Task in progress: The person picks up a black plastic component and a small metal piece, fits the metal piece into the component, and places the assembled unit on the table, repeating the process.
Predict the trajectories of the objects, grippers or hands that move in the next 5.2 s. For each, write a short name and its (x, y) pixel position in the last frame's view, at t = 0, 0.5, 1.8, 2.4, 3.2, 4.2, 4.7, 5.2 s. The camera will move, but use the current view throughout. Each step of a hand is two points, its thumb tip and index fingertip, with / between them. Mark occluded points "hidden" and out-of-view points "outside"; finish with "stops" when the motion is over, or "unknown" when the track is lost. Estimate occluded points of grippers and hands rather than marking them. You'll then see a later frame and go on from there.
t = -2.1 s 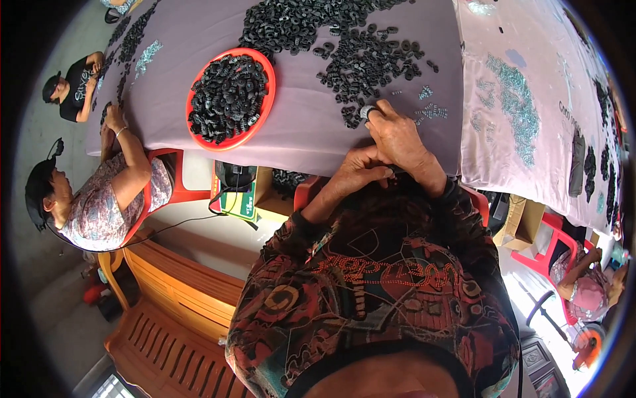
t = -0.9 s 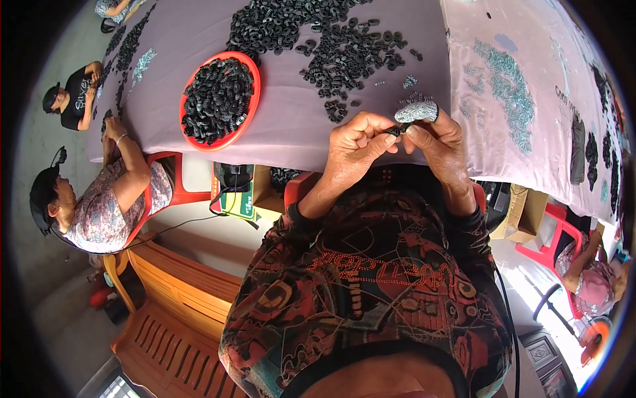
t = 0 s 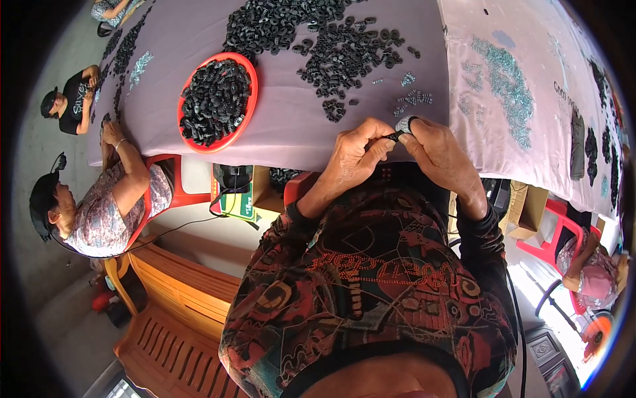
black plastic component: (392, 136) (390, 132) (380, 125) (351, 112) hidden hidden hidden hidden
left hand: (390, 142)/(389, 136) (386, 135)/(385, 132) (379, 129)/(378, 128) (349, 118)/(345, 114) (222, 110)/(216, 105) (348, 87)/(341, 77) (346, 48)/(341, 41) (340, 58)/(339, 51)
right hand: (406, 138)/(418, 138) (405, 138)/(408, 135) (388, 136)/(393, 133) (390, 136)/(404, 130) (388, 110)/(398, 112) (398, 119)/(408, 122) stops

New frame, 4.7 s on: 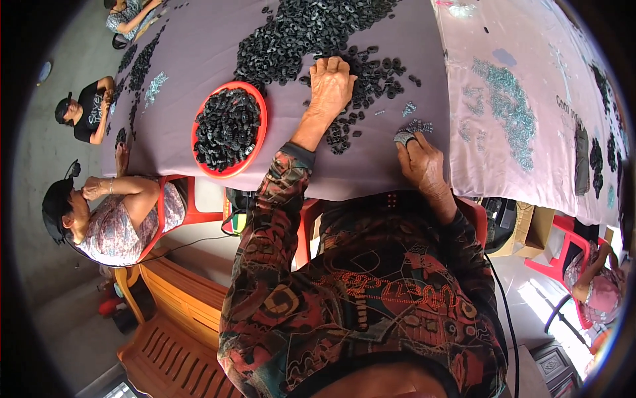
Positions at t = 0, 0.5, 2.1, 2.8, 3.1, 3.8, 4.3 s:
black plastic component: hidden hidden (362, 141) (365, 149) (362, 154) (370, 153) (372, 152)
left hand: (351, 77)/(346, 70) (346, 87)/(345, 80) (363, 146)/(363, 136) (367, 156)/(365, 144) (363, 160)/(362, 148) (371, 161)/(370, 152) (373, 159)/(372, 153)
right hand: (400, 146)/(409, 149) (399, 145)/(408, 149) (387, 121)/(388, 120) (383, 114)/(383, 111) (386, 118)/(387, 113) (380, 150)/(381, 140) (385, 153)/(385, 145)

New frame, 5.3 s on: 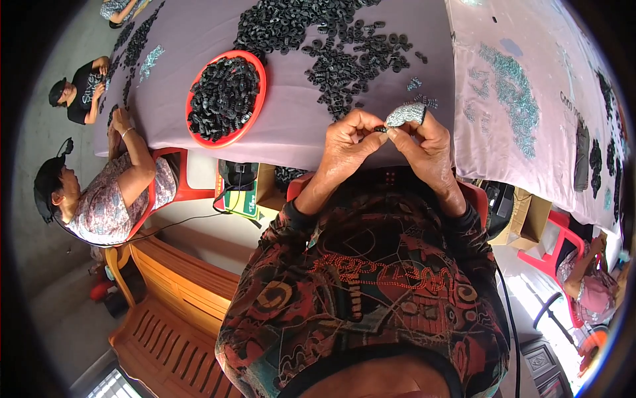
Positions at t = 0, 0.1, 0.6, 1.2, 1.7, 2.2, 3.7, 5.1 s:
black plastic component: (381, 129) (380, 129) (385, 135) (381, 139) (378, 140) (388, 160) (381, 149) (388, 163)
black plastic component: (359, 103) (359, 103) (359, 103) (359, 103) (359, 103) (359, 103) (387, 144) (406, 157)
left hand: (383, 134)/(382, 129) (383, 134)/(381, 128) (387, 145)/(383, 139) (386, 147)/(381, 141) (380, 148)/(375, 145) (387, 169)/(387, 162) (382, 157)/(381, 151) (388, 169)/(385, 165)
right hand: (393, 131)/(394, 121) (393, 132)/(395, 122) (395, 132)/(395, 124) (392, 137)/(393, 130) (392, 138)/(391, 135) (378, 113)/(383, 111) (391, 146)/(388, 137) (411, 153)/(407, 146)

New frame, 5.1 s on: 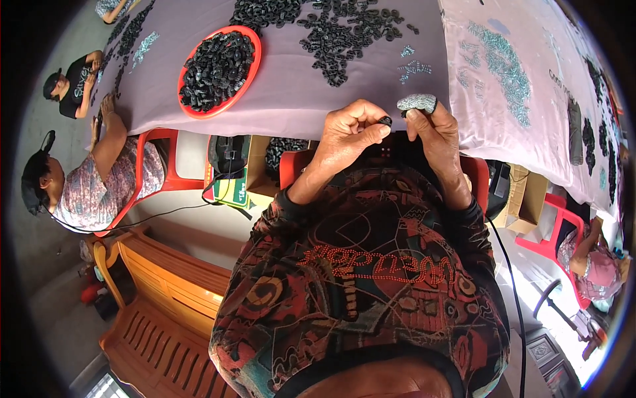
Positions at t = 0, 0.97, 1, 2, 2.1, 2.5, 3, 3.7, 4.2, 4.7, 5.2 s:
black plastic component: (386, 121) (384, 130) (384, 128) (382, 134) (382, 134) (380, 133) (385, 130) hidden hidden (383, 128) (384, 132)
black plastic component: (404, 113) (391, 127) (392, 126) (387, 132) (387, 131) (384, 130) (387, 130) hidden hidden (384, 128) (386, 133)
left hand: (386, 127)/(383, 123) (383, 135)/(382, 129) (383, 135)/(382, 128) (380, 138)/(379, 135) (380, 137)/(378, 135) (379, 137)/(374, 134) (384, 133)/(382, 135) (382, 142)/(382, 142) (382, 141)/(382, 142) (381, 134)/(383, 133) (375, 130)/(382, 134)
right hand: (409, 112)/(404, 105) (397, 126)/(398, 128) (397, 125)/(399, 128) (399, 136)/(406, 137) (397, 136)/(405, 136) (394, 135)/(401, 135) (396, 142)/(402, 139) (381, 146)/(392, 144) (380, 148)/(393, 148) (374, 149)/(392, 134) (378, 147)/(391, 135)

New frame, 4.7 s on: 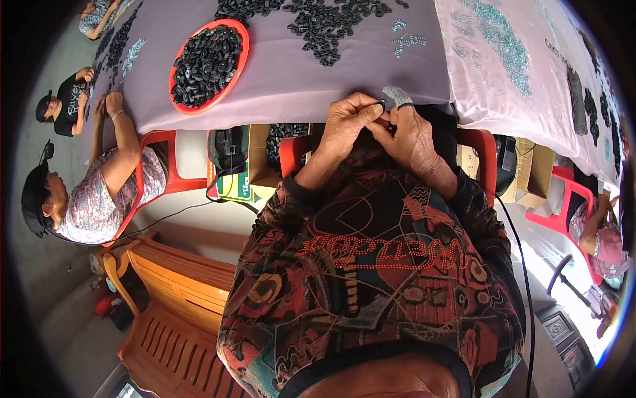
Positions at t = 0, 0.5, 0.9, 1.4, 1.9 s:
right hand: (374, 126)/(392, 110) (379, 124)/(391, 111) (378, 124)/(391, 117) (390, 116)/(400, 116) (401, 53)/(406, 54)

